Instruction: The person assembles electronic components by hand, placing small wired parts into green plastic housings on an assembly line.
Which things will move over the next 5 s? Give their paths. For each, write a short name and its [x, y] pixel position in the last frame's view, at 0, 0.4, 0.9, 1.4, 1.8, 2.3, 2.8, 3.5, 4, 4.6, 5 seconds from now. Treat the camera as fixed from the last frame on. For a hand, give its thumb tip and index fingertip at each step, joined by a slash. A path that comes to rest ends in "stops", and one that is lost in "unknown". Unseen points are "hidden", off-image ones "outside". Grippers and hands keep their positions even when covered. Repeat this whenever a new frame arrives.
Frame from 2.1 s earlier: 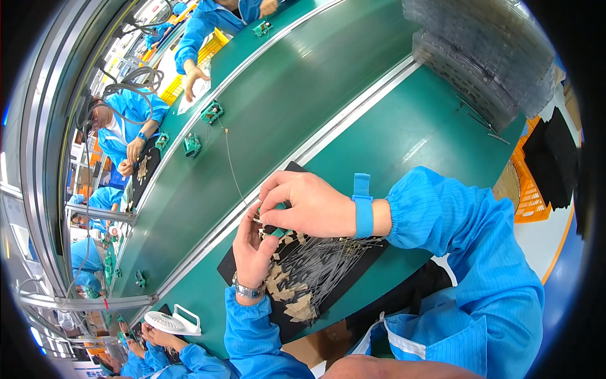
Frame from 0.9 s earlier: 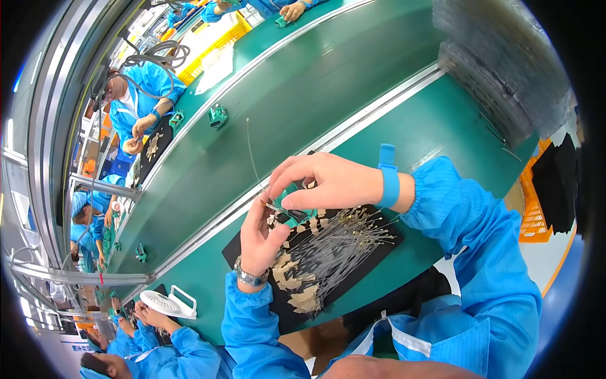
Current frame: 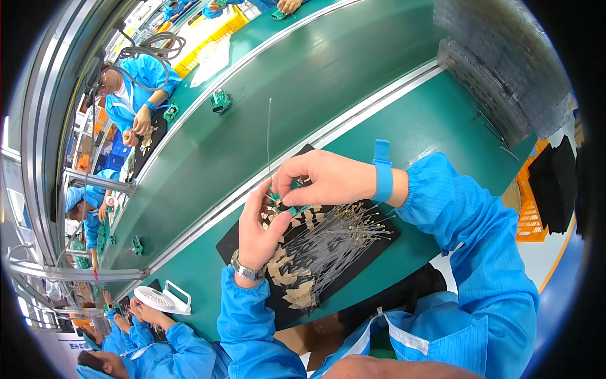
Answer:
green plastic housing: [285, 197] [285, 195] [292, 199] [294, 200] [285, 194] [308, 209] [336, 234] [352, 250] [326, 231] [313, 217] [310, 217]
thin gray antenna wire with black tab: [268, 150] [257, 161] [273, 160] [275, 160] [259, 163] [265, 205] [349, 262] [368, 273] [334, 259] [326, 251] [321, 245]
left hand: [287, 214]/[270, 183] [275, 204]/[269, 185] [282, 204]/[281, 191] [280, 204]/[283, 194] [263, 197]/[273, 188] [289, 255]/[283, 265] [326, 295]/[305, 298] [344, 301]/[329, 298] [312, 247]/[296, 237] [302, 233]/[296, 225] [299, 233]/[294, 228]
right hand: [288, 202]/[287, 196] [295, 187]/[290, 175] [302, 201]/[294, 193] [300, 195]/[299, 188] [298, 199]/[289, 174] [306, 190]/[289, 187] [319, 229]/[303, 231] [336, 256]/[328, 259] [315, 225]/[297, 224] [309, 211]/[295, 207] [309, 209]/[293, 206]

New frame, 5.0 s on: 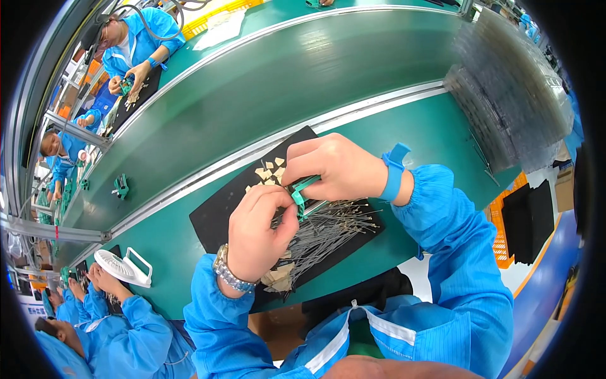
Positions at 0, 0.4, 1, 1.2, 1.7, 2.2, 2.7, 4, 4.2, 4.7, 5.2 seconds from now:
green plastic housing: [305, 195] [308, 196] [331, 194] [327, 201] [319, 187] [307, 181] [263, 157] [266, 164] [266, 164] [286, 182] [294, 187]
thin gray antenna wire with black tab: [312, 225] [307, 219] [269, 143] [280, 149] [291, 141] [309, 113] [335, 94] [304, 106] [295, 102] [268, 123] [276, 120]
left hand: [289, 210]/[287, 203] [284, 205]/[283, 199] [250, 189]/[250, 184] [262, 191]/[260, 185] [270, 189]/[269, 179] [299, 204]/[278, 164] [269, 183]/[260, 167] [273, 190]/[240, 147] [270, 189]/[242, 149] [285, 197]/[272, 158] [280, 187]/[275, 160]
right hand: [304, 187]/[291, 180] [312, 182]/[294, 180] [316, 185]/[290, 179] [289, 171]/[279, 179] [287, 156]/[281, 162] [290, 151]/[283, 153] [298, 140]/[297, 142] [288, 147]/[290, 145] [288, 147]/[292, 146] [290, 170]/[290, 167] [287, 173]/[286, 170]

